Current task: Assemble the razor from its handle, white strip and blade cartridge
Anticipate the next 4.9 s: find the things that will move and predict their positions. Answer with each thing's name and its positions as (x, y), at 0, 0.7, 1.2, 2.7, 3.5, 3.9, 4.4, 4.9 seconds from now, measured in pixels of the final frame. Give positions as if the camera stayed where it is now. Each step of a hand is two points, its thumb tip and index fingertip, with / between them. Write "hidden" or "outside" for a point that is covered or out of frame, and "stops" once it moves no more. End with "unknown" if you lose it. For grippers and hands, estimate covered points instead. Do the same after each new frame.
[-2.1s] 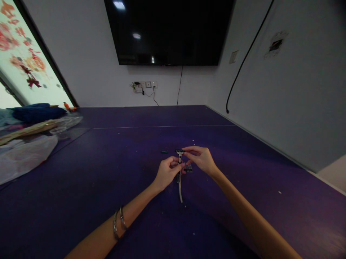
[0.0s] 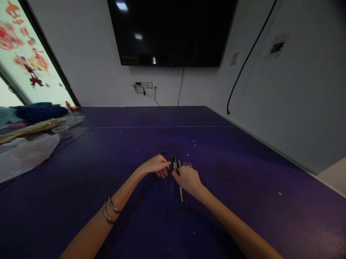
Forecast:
black and silver razor: (175, 166) (174, 170) (174, 170) (175, 175) stops
small dark blade cartridge: (165, 152) (165, 152) (165, 152) (166, 151) (183, 165) stops
left hand: (173, 162)/(171, 170) (166, 155)/(164, 162) (166, 155)/(165, 162) (164, 153)/(165, 153) (183, 168)/(185, 167) (182, 165)/(184, 163) stops
right hand: (174, 170)/(178, 176) (173, 176)/(178, 179) (174, 178)/(175, 176) (195, 162)/(195, 168) (187, 165)/(185, 164) (187, 164)/(185, 164) stops

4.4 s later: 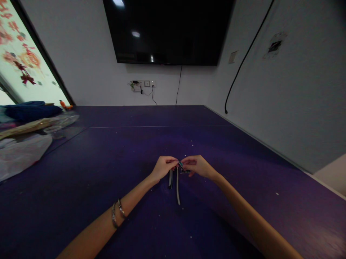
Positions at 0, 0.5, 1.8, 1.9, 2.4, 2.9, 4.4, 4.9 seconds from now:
small dark blade cartridge: (180, 164) (181, 165) (182, 161) (182, 161) (187, 165) (185, 166) stops
left hand: (179, 162)/(181, 163) (179, 164)/(183, 163) (178, 164)/(180, 160) (178, 164)/(180, 160) (175, 160)/(176, 157) (176, 160)/(177, 158) (177, 163)/(178, 162) (179, 165)/(182, 164)
right hand: (183, 167)/(180, 165) (183, 165)/(181, 162) (185, 163)/(183, 162) (185, 164)/(184, 163) (190, 166)/(188, 166) (189, 167)/(186, 167) (187, 167)/(184, 168) (187, 168)/(184, 168)

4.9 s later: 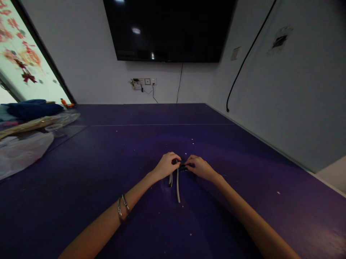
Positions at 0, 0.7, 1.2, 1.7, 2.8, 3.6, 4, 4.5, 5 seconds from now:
black and silver razor: (171, 177) (171, 177) (171, 172) (174, 167) (238, 162) (250, 174) stops
long white strip: (178, 181) (178, 181) (178, 181) (178, 181) (178, 178) (194, 174) (218, 167) (253, 173) (254, 174)
left hand: (180, 163)/(183, 162) (172, 172)/(168, 175) (174, 180)/(168, 181) (177, 176)/(173, 176) (179, 178)/(174, 181) (192, 177)/(188, 175) (195, 175)/(192, 172) (183, 173)/(184, 161) (183, 170)/(184, 158)
right hand: (187, 166)/(184, 166) (194, 155)/(191, 156) (190, 161)/(186, 163) (174, 164)/(176, 161) (235, 164)/(236, 166) (190, 163)/(193, 160) (212, 156)/(210, 156) (246, 164)/(244, 166) (245, 159)/(247, 158)

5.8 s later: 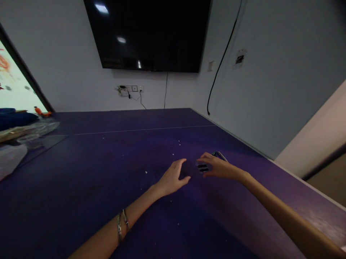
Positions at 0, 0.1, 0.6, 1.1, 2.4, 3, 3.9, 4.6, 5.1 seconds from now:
black and silver razor: (215, 155) (215, 155) (215, 155) (215, 155) (215, 155) (215, 155) (219, 163) (210, 156) (175, 157)
clear pack of blade cartridges: (203, 167) (215, 159) (237, 160) (237, 162) stops
left hand: (189, 178)/(187, 160) (184, 176)/(183, 161) (173, 173)/(173, 164) (171, 174)/(173, 165) (146, 165)/(146, 160) (145, 166)/(145, 160) (145, 165)/(145, 160) (151, 159)/(154, 160) (179, 153)/(177, 163)
right hand: (205, 176)/(196, 162) (215, 167)/(208, 154) (242, 166)/(233, 160) (242, 166)/(234, 161) (188, 166)/(187, 160) (190, 167)/(187, 161) (222, 164)/(224, 163) (213, 161)/(214, 161) (183, 164)/(181, 164)

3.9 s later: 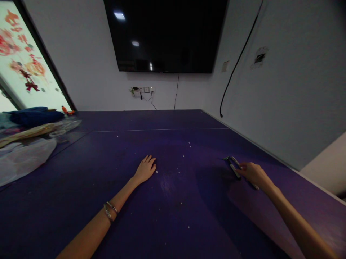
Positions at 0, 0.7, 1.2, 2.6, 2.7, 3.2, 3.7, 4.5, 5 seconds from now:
black and silver razor: (234, 168) (224, 160) (190, 158) (166, 171) stops
long white strip: (243, 171) (243, 171) (243, 171) (243, 171) (243, 171) (243, 172) (185, 172) (177, 172) (177, 172)
left hand: (155, 164)/(155, 159) (162, 159)/(164, 160) (191, 155)/(188, 164) (170, 168)/(165, 169) (170, 167)/(165, 170) (168, 171)/(163, 175) (169, 169)/(165, 173) (170, 170)/(166, 173) (160, 158)/(158, 165)
right hand: (236, 169)/(238, 169) (226, 166)/(226, 166) (195, 166)/(192, 166) unknown

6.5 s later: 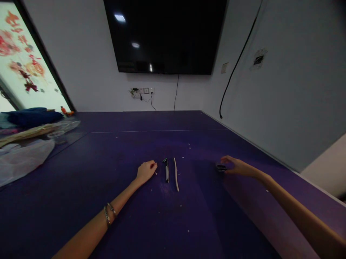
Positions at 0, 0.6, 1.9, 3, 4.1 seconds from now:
black and silver razor: (167, 170) (167, 170) (167, 170) (167, 170) (164, 162)
clear pack of blade cartridges: (221, 168) (184, 169) stops
left hand: (156, 164)/(155, 169) (156, 164)/(156, 169) (145, 162)/(144, 156) (144, 161)/(143, 157) (165, 155)/(166, 160)
right hand: (226, 171)/(220, 161) (187, 175)/(182, 164) (203, 162)/(202, 158) stops

